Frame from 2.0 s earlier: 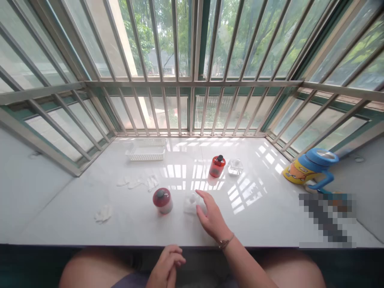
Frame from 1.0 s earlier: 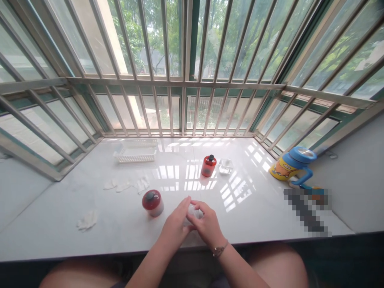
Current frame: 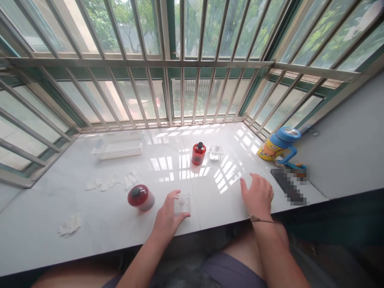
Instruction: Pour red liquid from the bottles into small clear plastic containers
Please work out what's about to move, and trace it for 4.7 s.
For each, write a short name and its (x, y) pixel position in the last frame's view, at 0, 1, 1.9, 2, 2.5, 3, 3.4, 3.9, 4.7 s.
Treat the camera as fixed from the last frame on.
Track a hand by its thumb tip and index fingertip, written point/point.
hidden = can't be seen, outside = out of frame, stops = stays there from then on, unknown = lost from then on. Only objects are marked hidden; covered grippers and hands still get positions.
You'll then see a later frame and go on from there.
white pump top with tube: (181, 201) (184, 201) (184, 201) (186, 200) (187, 201) (224, 181) (233, 176) stops
left hand: (185, 214)/(178, 194) (185, 212)/(181, 195) (183, 212)/(178, 193) (184, 212)/(178, 193) (185, 211)/(178, 192) (184, 222)/(176, 202) (138, 198)/(130, 183) (138, 195)/(139, 189) (142, 193)/(133, 193)
right hand: (243, 181)/(249, 175) (193, 210)/(194, 194) (185, 204)/(190, 191) (186, 205)/(194, 190) (187, 208)/(195, 190) (222, 182)/(227, 175) (234, 177)/(236, 173) (211, 192)/(211, 185) (173, 206)/(174, 193)

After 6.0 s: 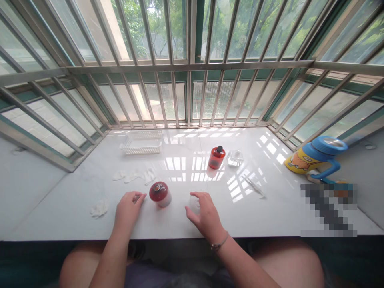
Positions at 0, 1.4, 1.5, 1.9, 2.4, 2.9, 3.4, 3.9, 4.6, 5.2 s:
clear square plastic container: (194, 206) (194, 206) (194, 206) (194, 206) (194, 206) (197, 207) (187, 212) (189, 216) (191, 217) (192, 218)
red bottle: (160, 194) (180, 221) (191, 232) (208, 241) (233, 218) (233, 214) (225, 212) (218, 211) (217, 210) (219, 208)
left hand: (144, 193)/(142, 197) (189, 231)/(176, 202) (201, 247)/(188, 212) (223, 262)/(203, 219) (204, 229)/(196, 201) (198, 216)/(193, 196) (191, 223)/(182, 200) (196, 226)/(188, 202) (197, 227)/(189, 204) (197, 230)/(189, 205)
right hand: (190, 206)/(191, 194) (189, 236)/(197, 212) (193, 249)/(202, 217) (205, 252)/(217, 221) (222, 225)/(239, 205) (222, 219)/(237, 200) (215, 217)/(228, 199) (218, 212)/(217, 196) (223, 211)/(212, 196) (226, 208)/(211, 196)

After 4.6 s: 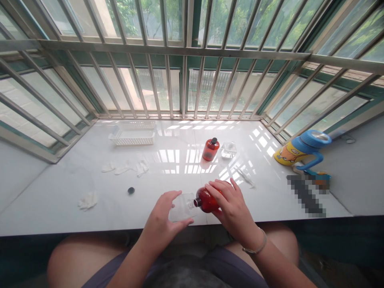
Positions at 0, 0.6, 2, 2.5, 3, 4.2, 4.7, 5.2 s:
red bottle: (209, 199) (212, 197) (214, 196) (215, 195) (216, 195) (219, 192) stops
left hand: (189, 216)/(181, 194) (189, 219)/(182, 195) (194, 224)/(186, 197) (195, 224)/(186, 197) (194, 224)/(186, 197) (193, 222)/(185, 197) stops
right hand: (215, 200)/(205, 186) (218, 197)/(204, 187) (217, 197)/(203, 188) (217, 197)/(204, 188) (218, 196)/(204, 187) (219, 193)/(205, 185) stops

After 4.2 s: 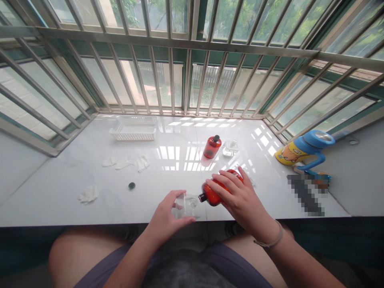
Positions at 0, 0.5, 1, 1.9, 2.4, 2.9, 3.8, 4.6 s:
red bottle: (221, 189) (221, 189) (221, 188) (222, 186) (223, 186) (223, 186) (224, 184) (224, 180)
right hand: (220, 190)/(207, 182) (222, 190)/(208, 182) (222, 189)/(208, 181) (224, 188)/(208, 181) (224, 188)/(208, 181) (224, 188)/(208, 181) (225, 186)/(208, 179) (223, 182)/(207, 177)

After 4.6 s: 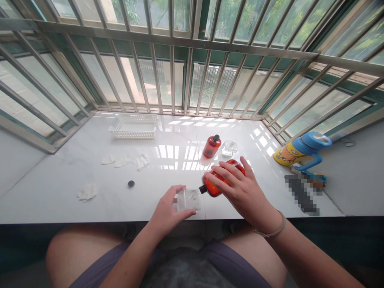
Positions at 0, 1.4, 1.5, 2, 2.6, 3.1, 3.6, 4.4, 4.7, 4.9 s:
clear square plastic container: (188, 200) (188, 198) (187, 198) (188, 198) (188, 198) (190, 196) (194, 193) stops
red bottle: (223, 179) (221, 176) (221, 176) (221, 176) (221, 175) (221, 174) (224, 172) (225, 169) stops
left hand: (194, 210)/(186, 189) (193, 209)/(184, 187) (193, 209)/(184, 188) (193, 209)/(184, 187) (193, 210)/(184, 188) (195, 208)/(186, 186) (198, 206)/(188, 182) stops
right hand: (223, 181)/(206, 176) (222, 178)/(204, 174) (222, 178)/(204, 174) (220, 179)/(203, 175) (219, 179)/(203, 176) (218, 178)/(201, 176) (220, 176)/(204, 174) (220, 175)/(203, 173) (222, 173)/(203, 173) (223, 172)/(204, 172)

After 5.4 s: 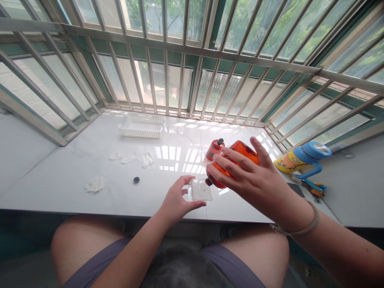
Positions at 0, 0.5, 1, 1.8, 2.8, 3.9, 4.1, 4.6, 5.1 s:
clear square plastic container: (201, 190) (202, 190) (202, 190) (180, 191) (174, 192) stops
white pump top with tube: hidden hidden hidden (247, 178) (247, 178) (218, 185) (200, 190) (184, 190) (179, 191)
red bottle: (233, 166) (232, 166) (231, 166) (226, 188) stops
left hand: (205, 203)/(195, 180) (206, 204)/(196, 179) (206, 203)/(196, 180) (183, 199)/(176, 183) (142, 183)/(136, 174) (169, 195)/(162, 178) (149, 190)/(145, 179) (176, 205)/(168, 180) (178, 200)/(171, 181)
right hand: (228, 171)/(210, 172) (230, 172)/(208, 174) (228, 172)/(209, 172) (215, 196)/(226, 180) (231, 205)/(241, 185) (219, 189)/(221, 183) (201, 193)/(199, 187) (189, 193)/(182, 190) (187, 193)/(178, 193)

